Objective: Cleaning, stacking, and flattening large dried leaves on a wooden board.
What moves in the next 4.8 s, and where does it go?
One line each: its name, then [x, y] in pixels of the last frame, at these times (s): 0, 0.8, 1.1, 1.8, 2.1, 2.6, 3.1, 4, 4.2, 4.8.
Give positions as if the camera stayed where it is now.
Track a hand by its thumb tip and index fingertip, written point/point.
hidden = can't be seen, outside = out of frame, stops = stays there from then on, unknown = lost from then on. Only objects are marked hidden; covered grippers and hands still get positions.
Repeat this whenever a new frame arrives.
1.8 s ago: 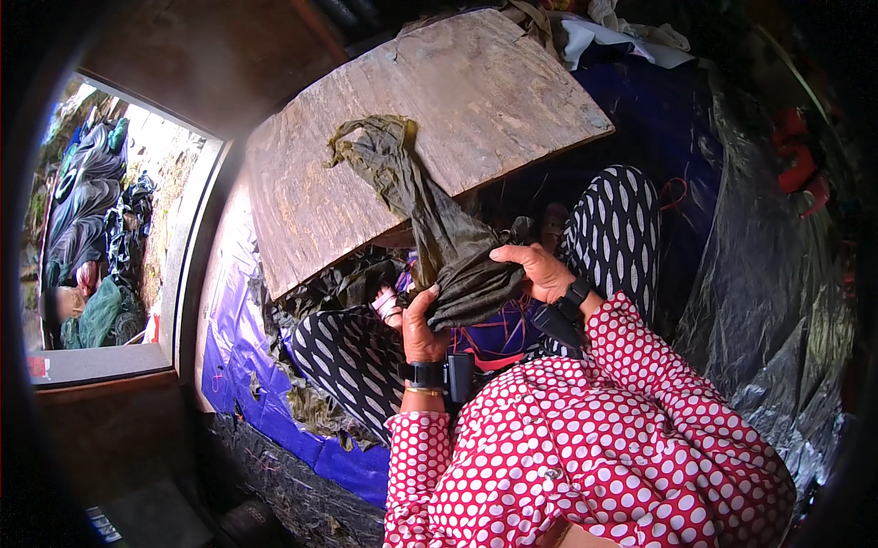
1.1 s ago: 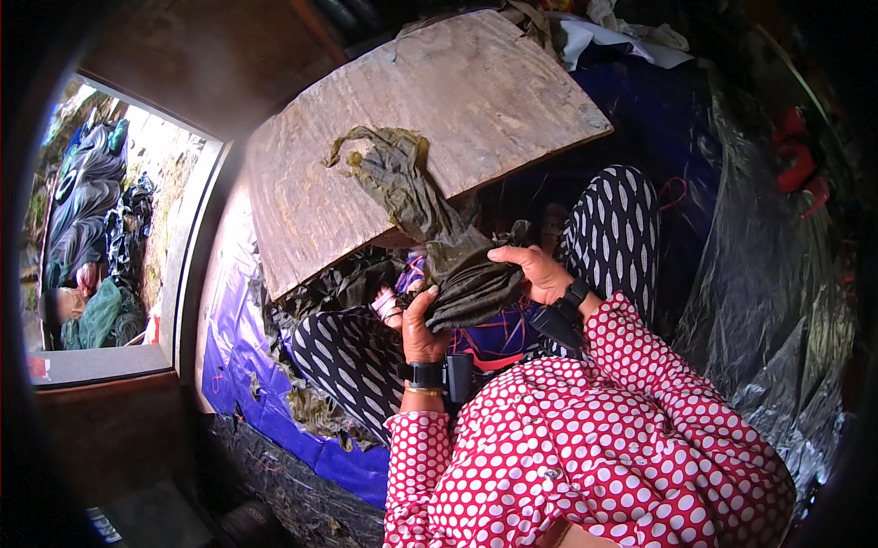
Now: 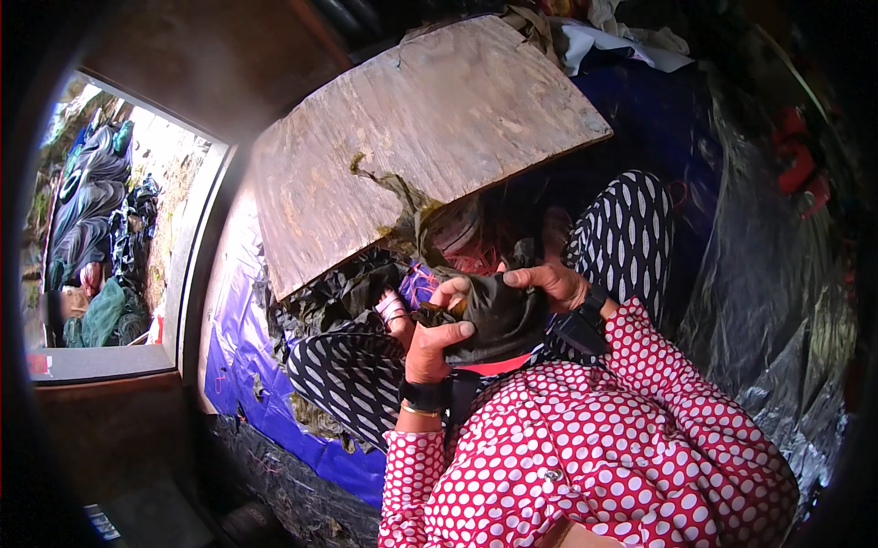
large dark green kelp leaf: [487, 304] [525, 273] [489, 286] [496, 294] [495, 300] [495, 295] [496, 297] [494, 293] [491, 297] [484, 293]
left hand: [471, 333]/[469, 289] [497, 275]/[492, 255] [446, 287]/[443, 275] [456, 288]/[467, 281] [454, 293]/[459, 290] [463, 291]/[472, 287] [459, 288]/[466, 279] [466, 292]/[472, 287] [460, 297]/[462, 287] [450, 295]/[451, 282]
right hand: [510, 279]/[488, 282] [545, 226]/[533, 233] [510, 246]/[503, 249] [515, 241]/[511, 241] [510, 262]/[509, 267] [507, 251]/[502, 253] [508, 257]/[503, 250] [507, 258]/[498, 249] [500, 271]/[497, 264] [501, 266]/[493, 259]

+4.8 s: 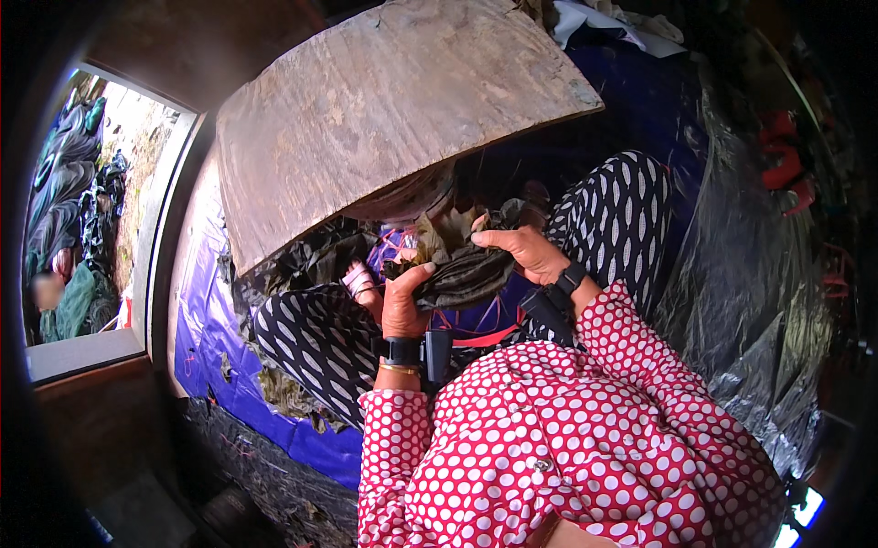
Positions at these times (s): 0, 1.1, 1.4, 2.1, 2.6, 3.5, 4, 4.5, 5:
large dark green kelp leaf: [461, 266] [464, 264] [463, 263] [466, 225] [440, 150] [400, 98] [384, 114] [364, 118] [377, 122]
left hand: [425, 266]/[425, 253] [423, 265]/[416, 257] [418, 260]/[415, 245] [413, 208]/[420, 183] [434, 232]/[432, 206] [265, 200]/[247, 192] [252, 213]/[246, 219] [209, 219]/[198, 214] [245, 221]/[238, 238]
right hand: [479, 237]/[471, 229] [484, 226]/[475, 219] [488, 226]/[477, 219] [468, 243]/[453, 221] [498, 152]/[471, 144] [546, 46]/[553, 34] [429, 132]/[416, 123] [391, 141]/[389, 126] [482, 107]/[484, 96]

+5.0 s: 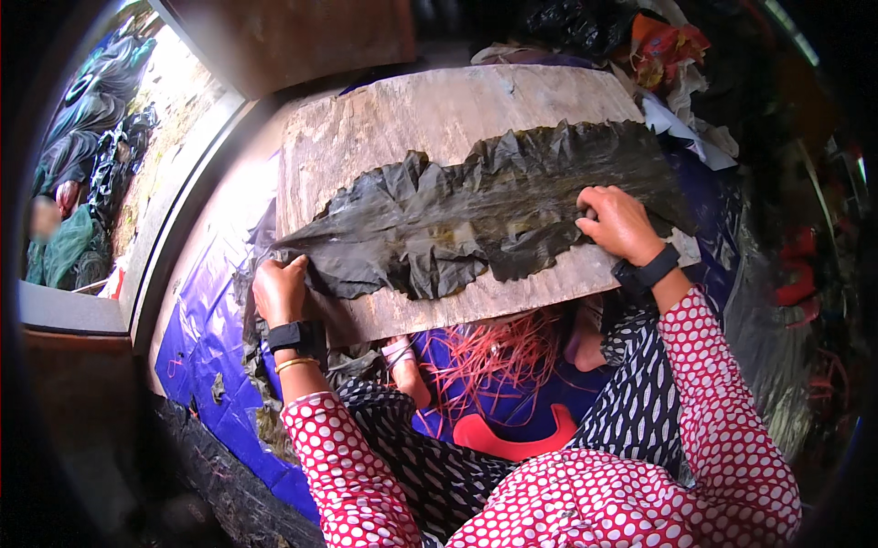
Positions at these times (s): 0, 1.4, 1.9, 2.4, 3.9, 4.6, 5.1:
large dark green kelp leaf: [487, 205] [457, 206] [459, 210] [468, 206] [493, 204] [515, 200] [514, 206]
left hand: [301, 257]/[286, 273] [322, 295]/[305, 274] [300, 294]/[302, 284] [358, 268]/[352, 255] [426, 279]/[412, 260] [444, 240]/[439, 230] [491, 275]/[496, 254]
right hand: [585, 221]/[588, 210] [499, 278]/[503, 262] [492, 276]/[494, 268] [489, 280]/[492, 269] [534, 230]/[532, 219] [572, 235]/[582, 211] [578, 283]/[573, 276]

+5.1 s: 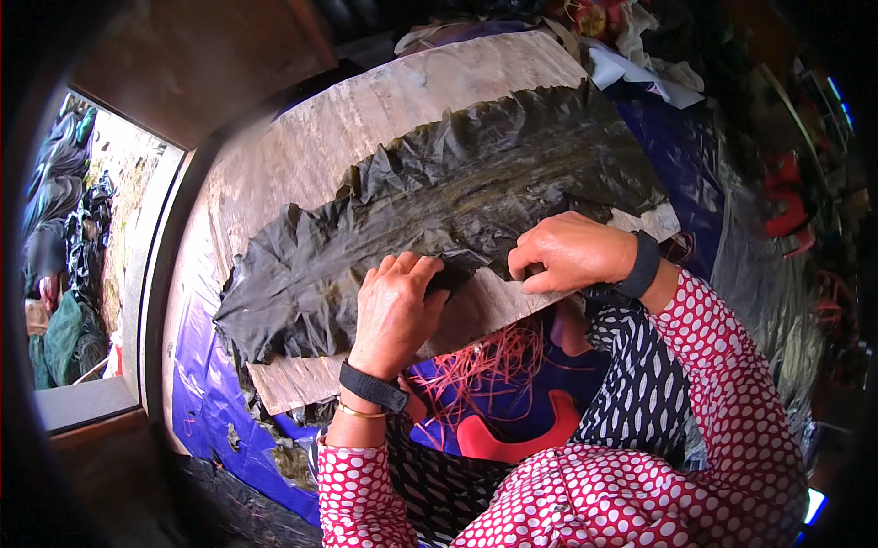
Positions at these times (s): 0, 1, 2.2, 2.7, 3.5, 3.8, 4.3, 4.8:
large dark green kelp leaf: [446, 212] [417, 227] [399, 235] [399, 229] [406, 227] [418, 218] [453, 195] [462, 193]
left hand: [437, 295]/[437, 271] [429, 300]/[427, 286] [297, 224]/[287, 235] [290, 242]/[281, 235] [270, 242]/[272, 234] [257, 255]/[244, 236] [375, 246]/[366, 186] [381, 243]/[355, 187]
right hand: [537, 283]/[531, 274] [484, 233]/[493, 216] [358, 179]/[360, 167] [367, 160]/[367, 148] [439, 158]/[435, 153] [450, 157]/[440, 149] [473, 164]/[458, 141] [553, 119]/[547, 102]

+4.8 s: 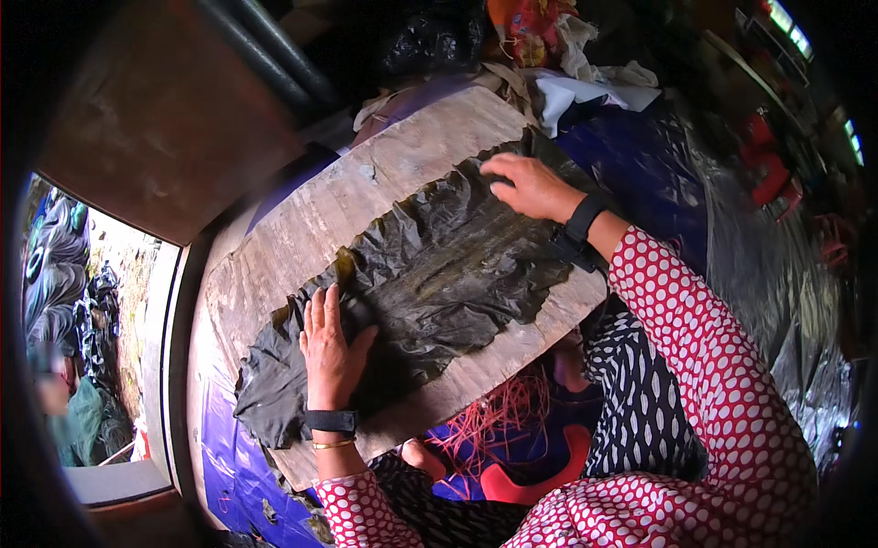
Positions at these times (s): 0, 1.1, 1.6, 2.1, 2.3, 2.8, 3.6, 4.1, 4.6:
large dark green kelp leaf: [425, 277] [433, 278] [432, 277] [431, 261] [427, 254] [424, 266] [407, 278] [400, 297] [403, 304]
left hand: [365, 332]/[332, 288] [350, 359]/[318, 332] [294, 393]/[280, 379] [253, 409]/[238, 411] [249, 410]/[237, 416] [243, 409]/[240, 423] [229, 454]/[220, 450] [237, 437]/[229, 431] [370, 364]/[354, 354]
right hand: [495, 185]/[488, 169] [510, 183]/[498, 161] [553, 263]/[542, 246] [533, 287]/[538, 283] [528, 291]/[533, 282] [533, 296]/[537, 284] [474, 334]/[476, 326] [509, 298]/[511, 287] [494, 320]/[493, 310]

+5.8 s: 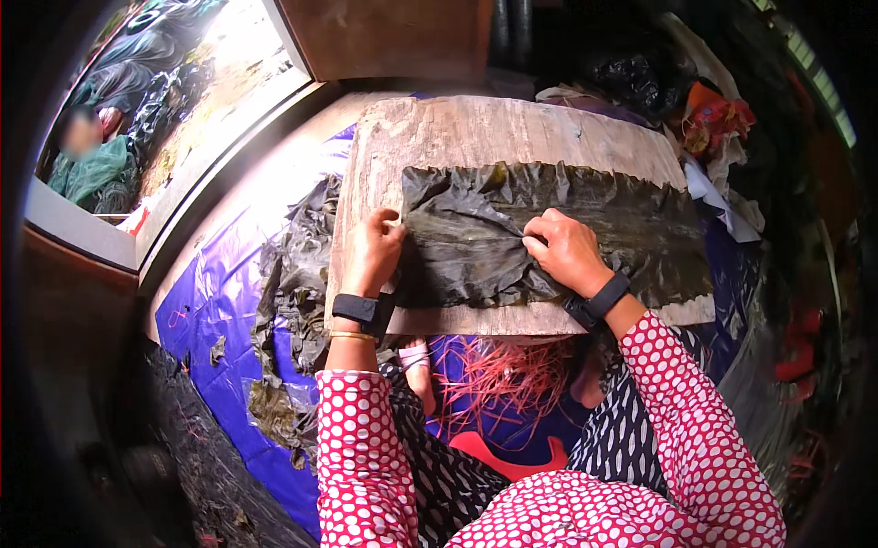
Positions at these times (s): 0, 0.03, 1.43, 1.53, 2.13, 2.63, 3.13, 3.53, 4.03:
large dark green kelp leaf: [542, 233] [541, 232] [548, 233] [554, 235] [565, 239] [568, 236] [568, 234] [520, 239] [568, 231]
left hand: [402, 226]/[397, 218] [401, 229]/[397, 218] [422, 219]/[406, 227] [422, 219]/[407, 230] [432, 229]/[412, 231] [433, 228]/[408, 236] [410, 227]/[399, 237] [322, 237]/[311, 241] [301, 231]/[280, 210]
right hand: [530, 241]/[534, 234] [529, 240]/[533, 234] [540, 226]/[543, 221] [543, 223]/[546, 219] [563, 217]/[565, 211] [553, 221]/[555, 213] [544, 221]/[550, 214] [568, 219]/[570, 216] [704, 225]/[699, 228]

